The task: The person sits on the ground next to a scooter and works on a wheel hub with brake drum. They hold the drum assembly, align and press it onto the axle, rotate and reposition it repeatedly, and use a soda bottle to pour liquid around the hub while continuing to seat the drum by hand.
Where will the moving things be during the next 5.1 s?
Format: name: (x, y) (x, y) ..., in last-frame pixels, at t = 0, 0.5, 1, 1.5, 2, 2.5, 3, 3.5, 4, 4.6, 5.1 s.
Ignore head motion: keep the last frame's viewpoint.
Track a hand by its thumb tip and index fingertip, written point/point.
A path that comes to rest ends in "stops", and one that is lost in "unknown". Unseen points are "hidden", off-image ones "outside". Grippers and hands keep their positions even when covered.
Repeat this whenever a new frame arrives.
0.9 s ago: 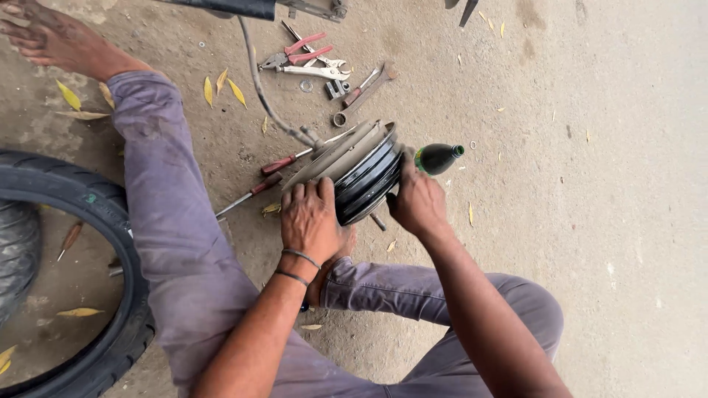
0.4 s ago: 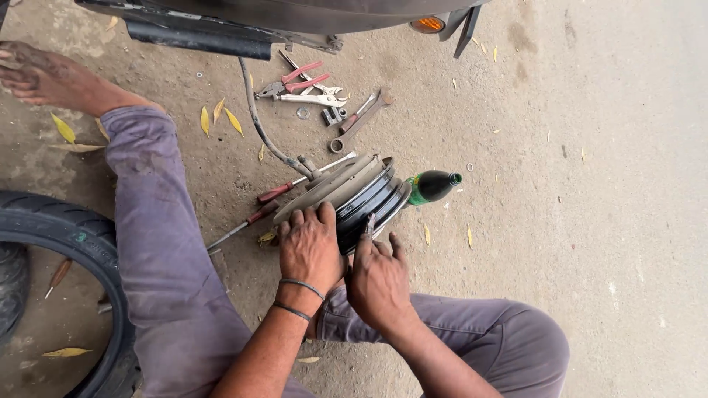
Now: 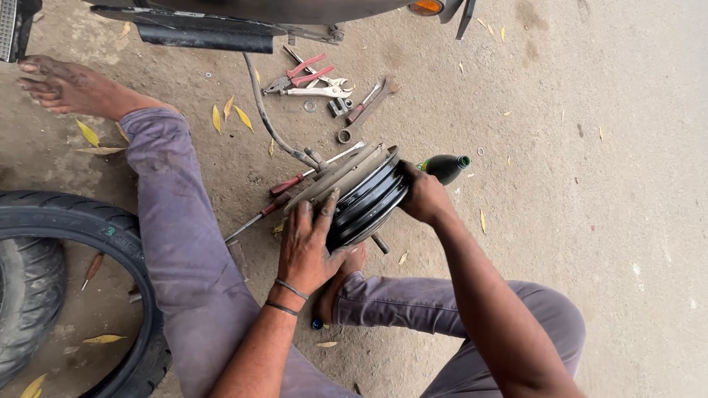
black wheel hub with dusty drum: (354, 198) (355, 197) (355, 192) (362, 188) stops
green soda bottle with dark liquid: (441, 169) (441, 169) (441, 169) (441, 169) (441, 169) (441, 169) (439, 172) (452, 200) (445, 182) (453, 174) (453, 174)
left hand: (350, 248)/(332, 187) (347, 250)/(330, 189) (359, 235)/(329, 188) (352, 243)/(331, 187) (356, 241)/(336, 182) (357, 240)/(334, 184) (358, 242)/(331, 187) (358, 242)/(331, 187) (360, 238)/(336, 183) stops
right hand: (398, 194)/(404, 160) (396, 215)/(411, 164) (396, 220)/(403, 178) (358, 253)/(350, 218) (376, 236)/(368, 197) (461, 174)/(471, 160) (454, 154)/(466, 156) (492, 201)/(484, 212) (461, 173)/(478, 173) (409, 199)/(408, 176) (409, 190)/(425, 156)

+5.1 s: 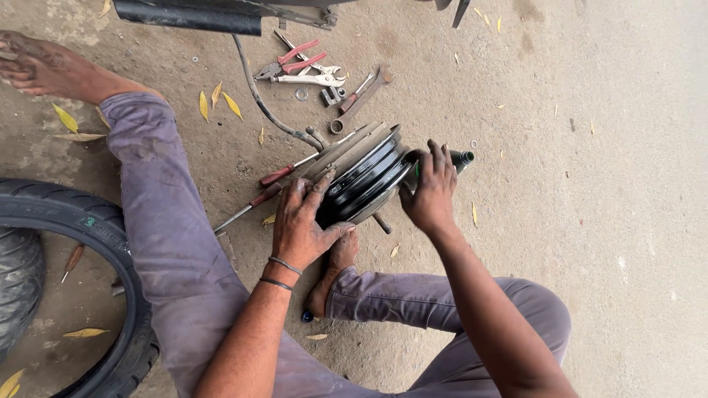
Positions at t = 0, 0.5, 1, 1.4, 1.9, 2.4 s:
left hand: (350, 227)/(329, 170) (353, 225)/(327, 172) (354, 224)/(328, 172) (353, 225)/(327, 171) (335, 236)/(323, 174) (336, 234)/(323, 174)
right hand: (402, 182)/(419, 147) (405, 184)/(414, 151) (399, 191)/(402, 153) (381, 198)/(390, 162) (386, 206)/(389, 170) (363, 228)/(368, 193)

